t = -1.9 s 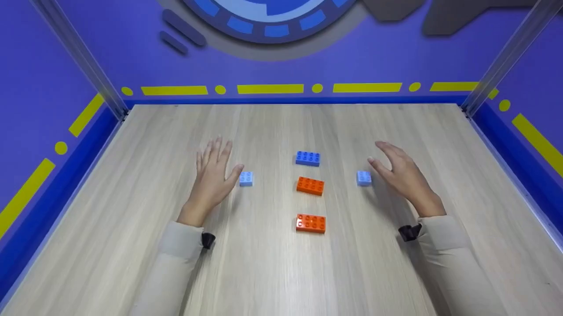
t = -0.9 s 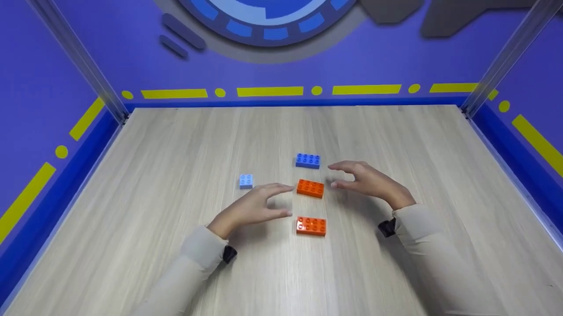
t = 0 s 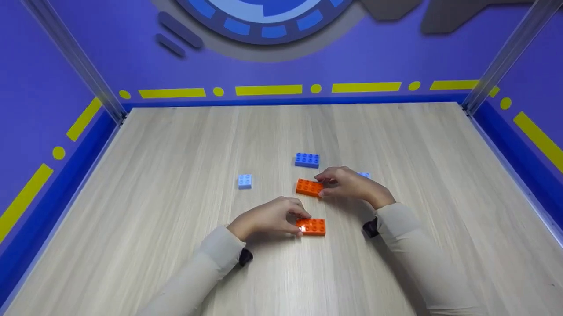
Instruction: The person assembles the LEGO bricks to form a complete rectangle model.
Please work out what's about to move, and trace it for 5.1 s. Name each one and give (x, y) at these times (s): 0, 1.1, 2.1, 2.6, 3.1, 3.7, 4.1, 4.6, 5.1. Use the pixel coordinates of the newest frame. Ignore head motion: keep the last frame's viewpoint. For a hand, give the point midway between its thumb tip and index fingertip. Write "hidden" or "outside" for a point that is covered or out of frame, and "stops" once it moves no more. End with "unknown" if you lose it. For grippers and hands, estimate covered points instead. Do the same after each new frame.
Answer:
orange 2x4 brick: (311, 227) (307, 223) (300, 219) (298, 216) (296, 212) (294, 211) (294, 209) (294, 207) (295, 205)
orange 2x4 brick: (310, 188) (311, 188) (315, 191) (317, 192) (319, 194) stops
left hand: (310, 231) (305, 226) (299, 222) (296, 219) (294, 215) (293, 214) (292, 213) (293, 210) (293, 206)
right hand: (320, 191) (319, 195) (322, 196) (325, 197) stops

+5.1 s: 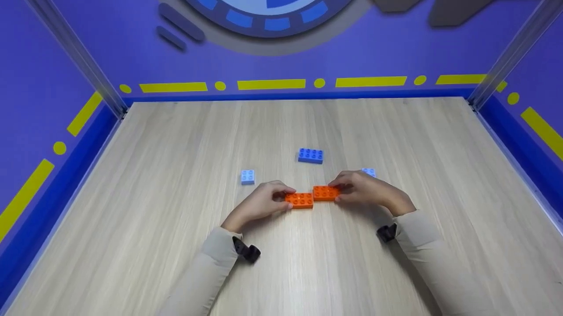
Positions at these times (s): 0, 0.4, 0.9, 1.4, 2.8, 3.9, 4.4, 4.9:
right hand: (336, 197) (336, 198) (336, 199) (336, 199) (337, 200) (332, 180) (327, 166) (321, 160)

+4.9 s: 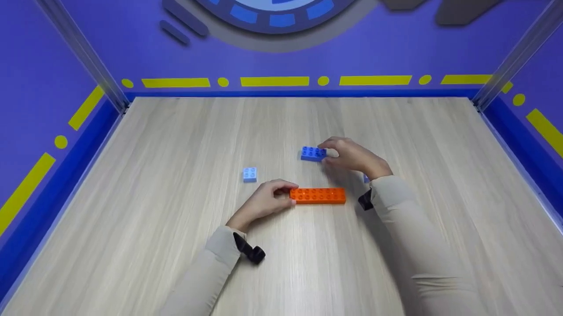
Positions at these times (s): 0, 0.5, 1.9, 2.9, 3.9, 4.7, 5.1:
blue 2x4 brick: (313, 154) (313, 154) (314, 156) (315, 162) (317, 169) (318, 174) (317, 176)
right hand: (324, 159) (320, 158) (320, 162) (321, 167) (325, 175) (326, 178) (325, 182)

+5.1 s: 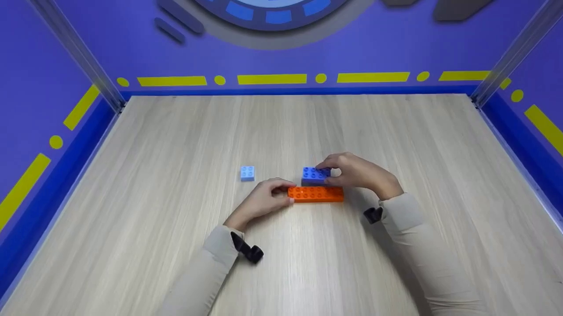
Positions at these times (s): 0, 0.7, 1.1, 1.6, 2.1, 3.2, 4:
blue 2x4 brick: (316, 175) (316, 180) (317, 184) (316, 186) stops
right hand: (324, 180) (324, 185) (324, 188) (324, 190) stops

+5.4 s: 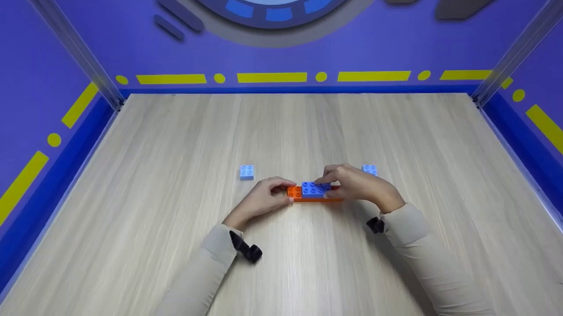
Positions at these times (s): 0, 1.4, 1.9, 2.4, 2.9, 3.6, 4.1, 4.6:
right hand: (324, 193) (324, 193) (328, 189) (342, 179) (359, 173) (372, 172) stops

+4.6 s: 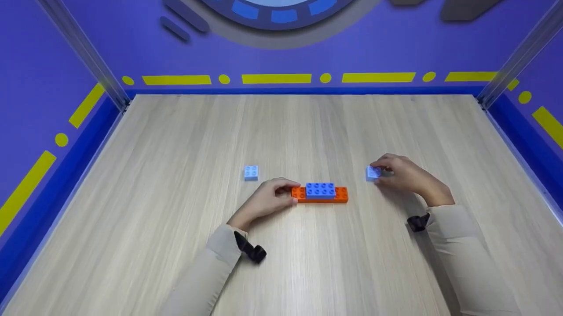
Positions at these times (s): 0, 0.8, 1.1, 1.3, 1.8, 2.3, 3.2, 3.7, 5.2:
light blue 2x2 brick: (373, 173) (371, 174) (369, 175) (367, 175) (362, 177) (356, 178) (347, 183) (344, 185) (342, 189)
right hand: (377, 177) (375, 178) (373, 178) (371, 178) (366, 180) (360, 182) (351, 187) (348, 190) (347, 194)

